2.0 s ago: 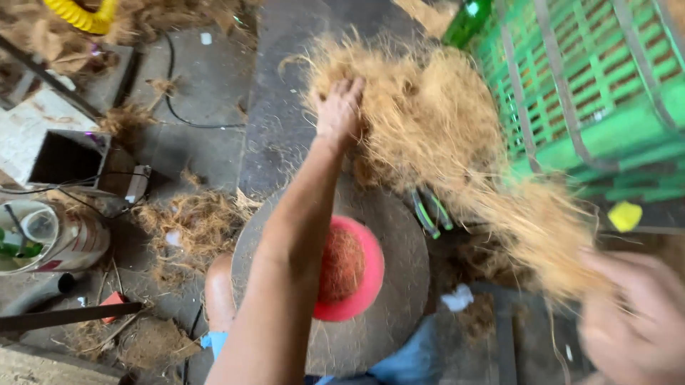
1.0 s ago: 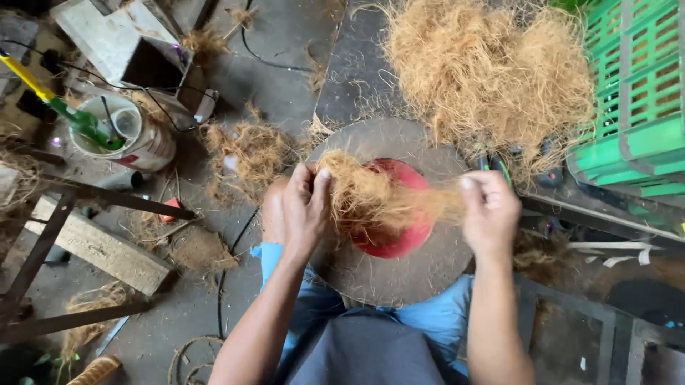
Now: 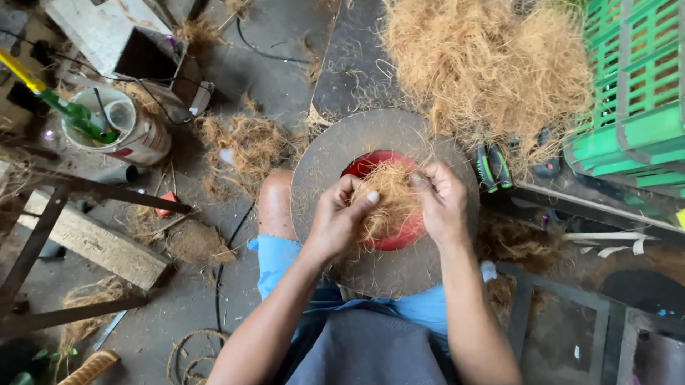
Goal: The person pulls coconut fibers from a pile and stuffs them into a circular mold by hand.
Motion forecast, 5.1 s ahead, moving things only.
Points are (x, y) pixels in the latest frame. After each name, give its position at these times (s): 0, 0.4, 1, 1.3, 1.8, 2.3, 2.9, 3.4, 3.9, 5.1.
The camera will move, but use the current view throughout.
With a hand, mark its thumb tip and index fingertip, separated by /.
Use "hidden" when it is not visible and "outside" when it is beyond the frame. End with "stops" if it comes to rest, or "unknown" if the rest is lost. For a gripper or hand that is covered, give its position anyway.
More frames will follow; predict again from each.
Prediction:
tuft of coconut fibers: (389, 197) (387, 186) (395, 171) (394, 175) (389, 191) (397, 201) (386, 191) (400, 180) (396, 199) (424, 166)
left hand: (373, 194)/(367, 196) (350, 174)/(351, 176) (387, 185)/(383, 167) (340, 169)/(341, 155) (393, 198)/(391, 186) (376, 218)/(378, 207) (369, 184)/(372, 174) (399, 198)/(393, 169) (390, 232)/(389, 212) (374, 185)/(369, 167)
right hand: (415, 170)/(414, 176) (441, 170)/(435, 182) (408, 175)/(405, 185) (463, 155)/(456, 163) (406, 171)/(403, 181) (442, 161)/(440, 165) (403, 181)/(405, 175) (404, 188)/(412, 184) (439, 152)/(439, 150) (461, 152)/(464, 140)

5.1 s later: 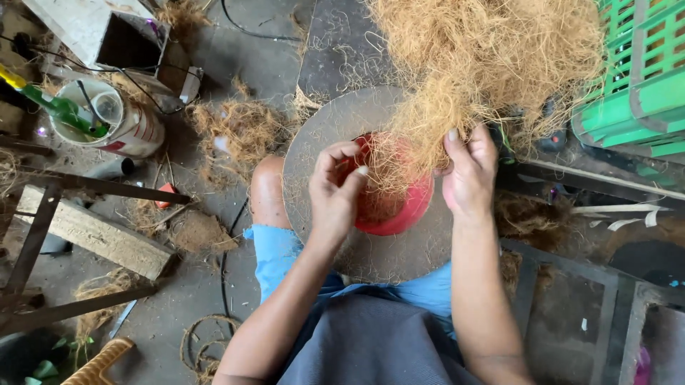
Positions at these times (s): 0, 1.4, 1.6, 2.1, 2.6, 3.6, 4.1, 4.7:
tuft of coconut fibers: (417, 144) (390, 200) (400, 225) (482, 189) (370, 185) (356, 184) (390, 156) (384, 184)
left hand: (363, 169)/(357, 150) (366, 182)/(373, 179) (354, 151)/(355, 151) (193, 108)/(169, 82) (337, 169)/(333, 164) (334, 157)/(338, 156) (377, 172)/(369, 154) (369, 191)/(362, 168)
right hand: (455, 127)/(458, 113) (382, 208)/(390, 160) (395, 223)/(404, 225) (505, 201)/(502, 181) (412, 163)/(415, 161) (449, 147)/(445, 134) (440, 142)/(439, 139) (411, 168)/(408, 160)

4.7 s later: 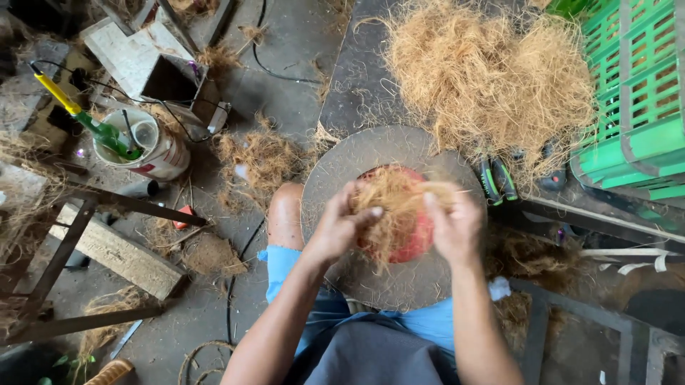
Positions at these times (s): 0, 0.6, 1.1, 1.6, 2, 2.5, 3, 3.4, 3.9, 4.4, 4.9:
tuft of coconut fibers: (394, 205) (381, 202) (393, 192) (393, 208) (381, 204) (404, 209) (383, 170) (388, 191) (399, 191) (400, 193) (410, 185)
left hand: (379, 211)/(373, 190) (372, 204)/(364, 186) (383, 202)/(365, 168) (392, 200)/(385, 189) (363, 174)/(365, 185) (401, 209)/(399, 197) (379, 186)/(373, 170) (380, 185)/(366, 176) (393, 201)/(379, 171) (385, 195)/(374, 167) (373, 196)/(369, 178)
right hand: (420, 191)/(417, 184) (440, 181)/(435, 168) (409, 190)/(416, 175) (416, 187)/(419, 184) (389, 194)/(389, 195) (426, 167)/(412, 157) (383, 187)/(388, 166) (373, 193)/(381, 170) (400, 175)/(414, 184) (412, 180)/(410, 173) (401, 189)/(409, 171)

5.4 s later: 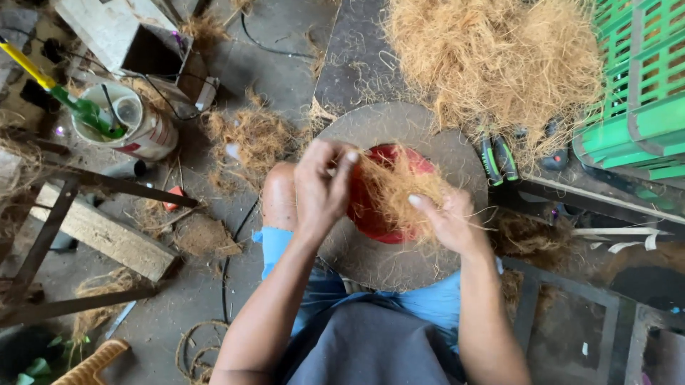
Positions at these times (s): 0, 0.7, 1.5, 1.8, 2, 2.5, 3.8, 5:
tuft of coconut fibers: (405, 196) (407, 206) (392, 185) (394, 187) (390, 178) (397, 168) (400, 185) (386, 177)
left hand: (360, 156)/(355, 159) (398, 197)/(392, 172) (335, 156)/(331, 156) (384, 186)/(370, 157) (368, 184)/(349, 155) (393, 188)/(377, 149) (381, 180)/(378, 179) (384, 188)/(361, 140)
right hand: (405, 191)/(405, 176) (400, 195)/(403, 180) (414, 166)/(424, 157) (423, 159)/(423, 162) (460, 152)/(457, 147) (420, 163)/(417, 155) (403, 188)/(404, 176) (400, 182)/(408, 166)

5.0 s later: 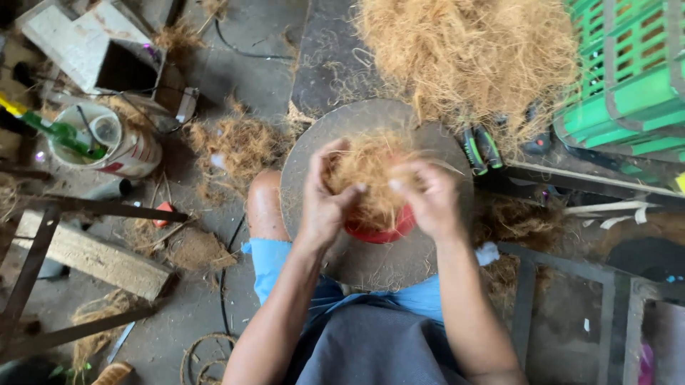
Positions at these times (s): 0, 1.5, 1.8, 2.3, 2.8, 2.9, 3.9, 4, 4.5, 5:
tuft of coconut fibers: hidden hidden hidden (571, 20) (634, 61) (649, 73) (376, 186) (370, 193) (378, 193) (382, 188)
left hand: (371, 186)/(344, 139) (493, 113)/(522, 46) (464, 104)/(472, 55) (455, 87)/(478, 25) (514, 99)/(557, 12) (536, 94)/(579, 38) (370, 178)/(364, 168) (362, 174)/(352, 163) (335, 166)/(328, 168) (322, 155)/(311, 156)
right hand: (387, 179)/(394, 161) outside (524, 40)/outside (638, 29)/(655, 8) outside outside (378, 189)/(383, 152) (378, 182)/(375, 172) (423, 179)/(421, 180) (449, 169)/(441, 179)

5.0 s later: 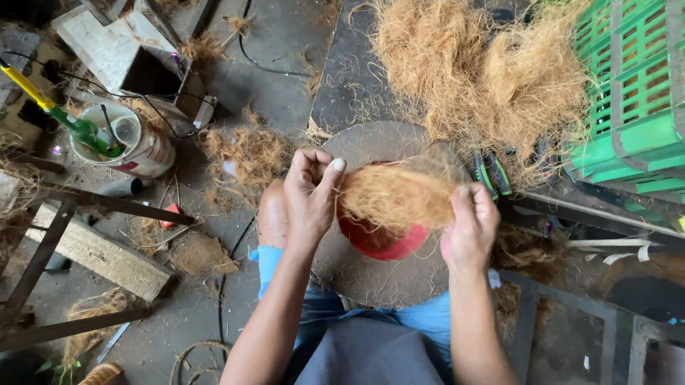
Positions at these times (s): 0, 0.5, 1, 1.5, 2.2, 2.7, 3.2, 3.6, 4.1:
tuft of coconut fibers: (396, 197) (419, 199) (405, 199) (406, 202) (374, 171) (394, 200) (381, 207) (397, 196) (388, 178)
left hand: (342, 160)/(331, 160) (397, 209)/(386, 196) (387, 200)/(387, 192) (393, 205)/(377, 209) (383, 183)/(390, 182) (385, 190)/(373, 181) (386, 177)/(373, 165) (382, 198)/(366, 161) (373, 183)/(368, 181)
right hand: (461, 183)/(452, 193) (465, 181)/(458, 175) (411, 178)/(407, 171) (457, 160)/(431, 168) (387, 194)/(387, 173) (433, 176)/(426, 180) (382, 190)/(384, 198) (446, 176)/(440, 184) (409, 201)/(416, 196)

